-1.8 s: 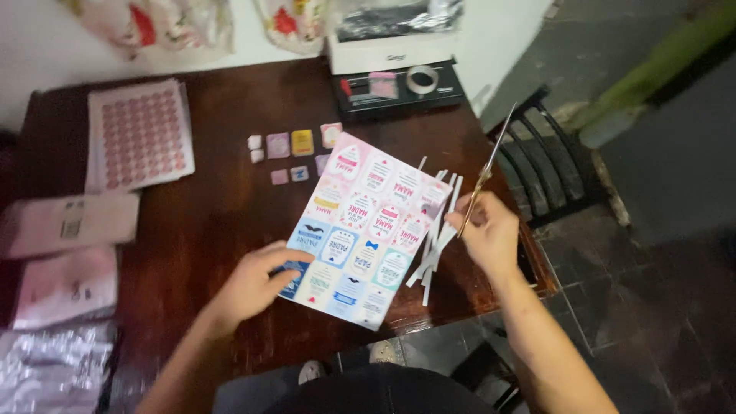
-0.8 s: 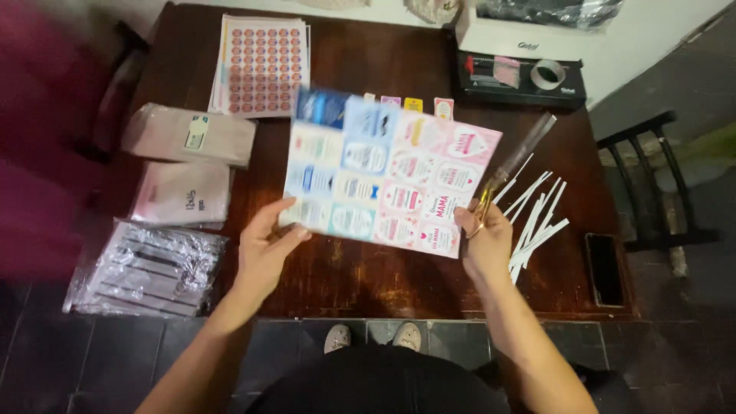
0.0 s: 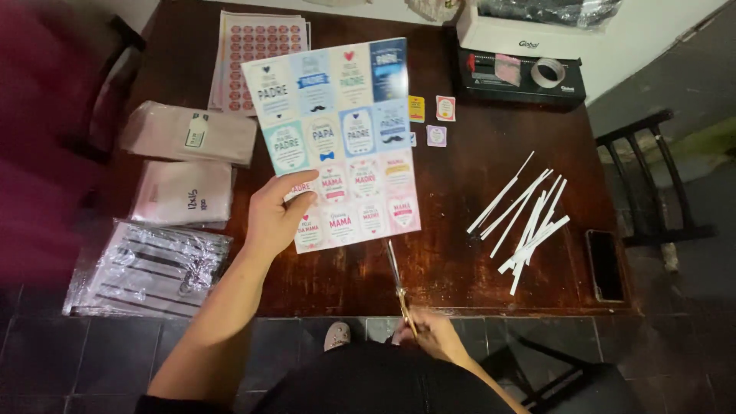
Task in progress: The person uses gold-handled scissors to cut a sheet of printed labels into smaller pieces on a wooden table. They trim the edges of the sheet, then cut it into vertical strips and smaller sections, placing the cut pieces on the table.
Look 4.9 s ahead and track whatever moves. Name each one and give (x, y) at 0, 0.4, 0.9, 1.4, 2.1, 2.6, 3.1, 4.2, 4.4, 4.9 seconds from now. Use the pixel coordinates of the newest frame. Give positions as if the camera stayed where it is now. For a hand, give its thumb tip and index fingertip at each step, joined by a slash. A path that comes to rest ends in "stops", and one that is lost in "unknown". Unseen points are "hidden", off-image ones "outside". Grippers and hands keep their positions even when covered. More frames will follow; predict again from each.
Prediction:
gold-handled scissors: (400, 293) (409, 276) (408, 275) (408, 274) (408, 274) (403, 270) (405, 267) (410, 278) (410, 277) (412, 260)
sheet of pink and blue printed labels: (339, 146) (357, 158) (360, 158) (361, 157) (361, 157) (358, 163) (360, 182) (368, 189) (367, 189) (370, 201)
left hand: (313, 198)/(313, 176) (328, 204)/(328, 182) (327, 205)/(329, 182) (329, 205)/(330, 182) (329, 205)/(330, 182) (324, 210)/(325, 188) (322, 225)/(327, 200) (332, 232)/(335, 209) (333, 234)/(334, 210) (335, 233)/(336, 201)
right hand: (414, 314)/(405, 324) (408, 311)/(402, 314) (410, 314)/(402, 316) (410, 314)/(402, 316) (405, 313)/(404, 319) (406, 311)/(405, 320) (410, 294)/(402, 308) (402, 303)/(405, 310) (401, 302)/(404, 308) (411, 294)/(403, 301)

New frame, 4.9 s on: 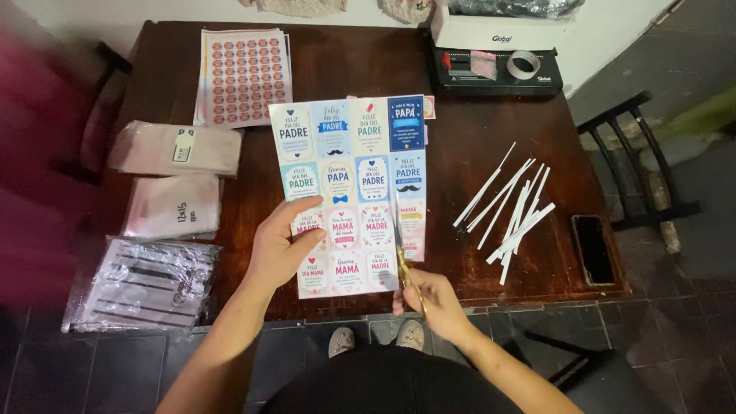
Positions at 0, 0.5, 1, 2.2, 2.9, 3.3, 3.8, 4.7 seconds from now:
gold-handled scissors: (401, 255) (408, 262) (410, 263) (420, 248) (422, 247) (432, 241) (442, 230) (419, 242)
sheet of pink and blue printed labels: (354, 200) (367, 216) (369, 216) (367, 240) (369, 237) (378, 239) (395, 229) (335, 166)
label strip with dark blue top label: hidden hidden hidden (436, 208) (435, 200) (445, 205) (449, 206) (412, 245)
left hand: (322, 234)/(320, 203) (332, 249)/(330, 219) (333, 250)/(332, 220) (342, 266)/(344, 238) (346, 264)/(347, 235) (353, 265)/(357, 236) (374, 250)/(377, 224) (329, 195)/(319, 169)
right hand: (402, 289)/(397, 296) (401, 283)/(393, 275) (399, 285)/(397, 285) (407, 269)/(400, 262) (408, 267)/(407, 267) (417, 260)/(416, 262) (431, 245)/(424, 245) (423, 270)/(422, 275)

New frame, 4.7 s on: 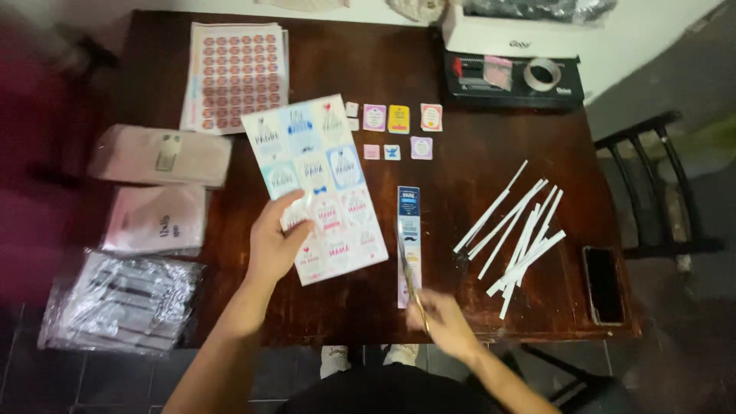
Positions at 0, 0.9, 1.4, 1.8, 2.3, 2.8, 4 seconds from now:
gold-handled scissors: (408, 276) (375, 310) (377, 308) (378, 304) (376, 304) (370, 320) (382, 311)
sheet of pink and blue printed labels: (319, 192) (318, 190) (316, 189) (315, 186) (324, 194) (315, 200) (335, 217)
left hand: (310, 224)/(301, 195) (306, 236)/(299, 196) (306, 237)/(296, 196) (305, 234)/(296, 194) (310, 241)/(304, 202) (298, 247)/(293, 210) (318, 260)/(312, 222)
right hand: (409, 309)/(408, 312) (379, 360)/(376, 357) (376, 363)/(379, 358) (373, 356)/(380, 357) (372, 355)/(376, 359) (399, 349)/(384, 366) (370, 344)/(375, 349)

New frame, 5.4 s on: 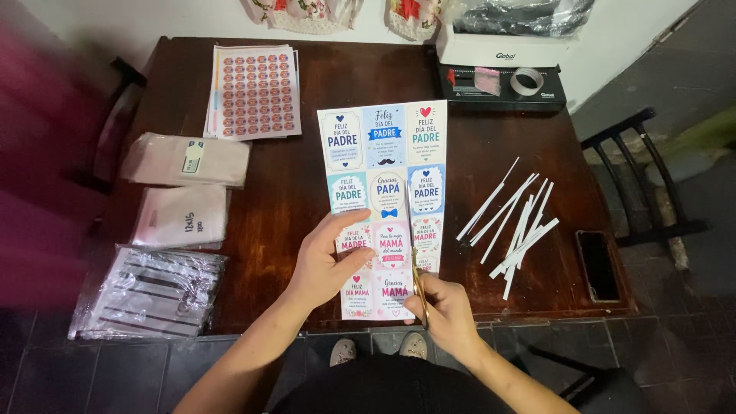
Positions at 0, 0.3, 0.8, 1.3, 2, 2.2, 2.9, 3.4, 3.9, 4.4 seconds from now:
gold-handled scissors: (416, 274) (413, 273) (412, 266) (423, 270) (424, 268) (424, 266) (441, 244) (433, 229) (439, 251) (420, 295)
sheet of pink and blue printed labels: (385, 214) (382, 213) (382, 234) (387, 252) (387, 249) (388, 249) (405, 254) (407, 239) (346, 190) (371, 144)
label strip with cream red-heart top label: hidden hidden hidden (439, 209) (436, 207) (437, 205) (466, 204) (448, 202) (397, 140) hidden
left hand: (370, 254)/(368, 217) (368, 253)/(365, 218) (357, 238)/(353, 202) (369, 250)/(370, 217) (369, 251)/(369, 217) (371, 251)/(370, 217) (393, 252)/(397, 219) (391, 270)/(393, 247) (344, 228)/(338, 202) (366, 209)/(358, 169)
right hand: (405, 297)/(402, 295) (401, 297)/(401, 299) (404, 303)/(400, 296) (412, 291)/(404, 275) (407, 293)/(407, 290) (406, 292)/(407, 287) (428, 264)/(423, 261) (422, 237)/(421, 247) (435, 280)/(437, 288) (426, 334)/(425, 331)

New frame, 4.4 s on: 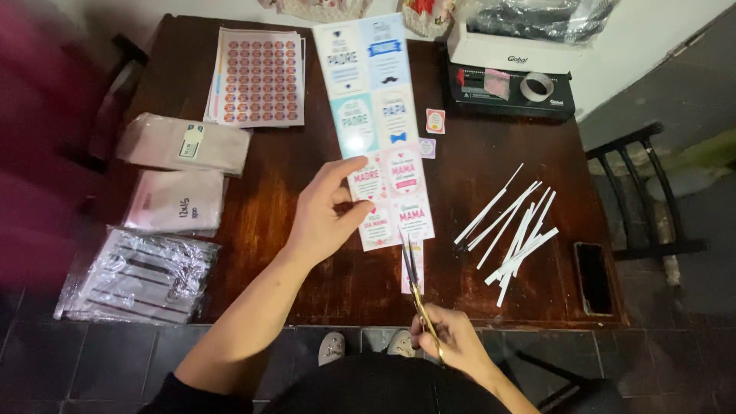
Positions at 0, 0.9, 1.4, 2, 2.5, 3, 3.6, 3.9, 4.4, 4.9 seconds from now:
sheet of pink and blue printed labels: (378, 140) (396, 155) (396, 153) (391, 154) (387, 156) (387, 168) (403, 190) (404, 189) (403, 190) (403, 206)
left hand: (368, 206)/(363, 164) (380, 222)/(379, 179) (381, 223)/(379, 178) (379, 221)/(376, 178) (377, 225)/(372, 181) (368, 233)/(368, 190) (390, 255)/(388, 206) (390, 256)/(389, 207) (391, 257)/(388, 207) (381, 234)/(382, 195)
right hand: (420, 337)/(418, 334) (418, 339)/(410, 332) (417, 337)/(412, 334) (409, 332)/(417, 339) (405, 331)/(415, 338) (428, 323)/(423, 343) (418, 329)/(412, 327) (413, 328)/(416, 331) (407, 323)/(417, 329) (418, 330)/(404, 323)

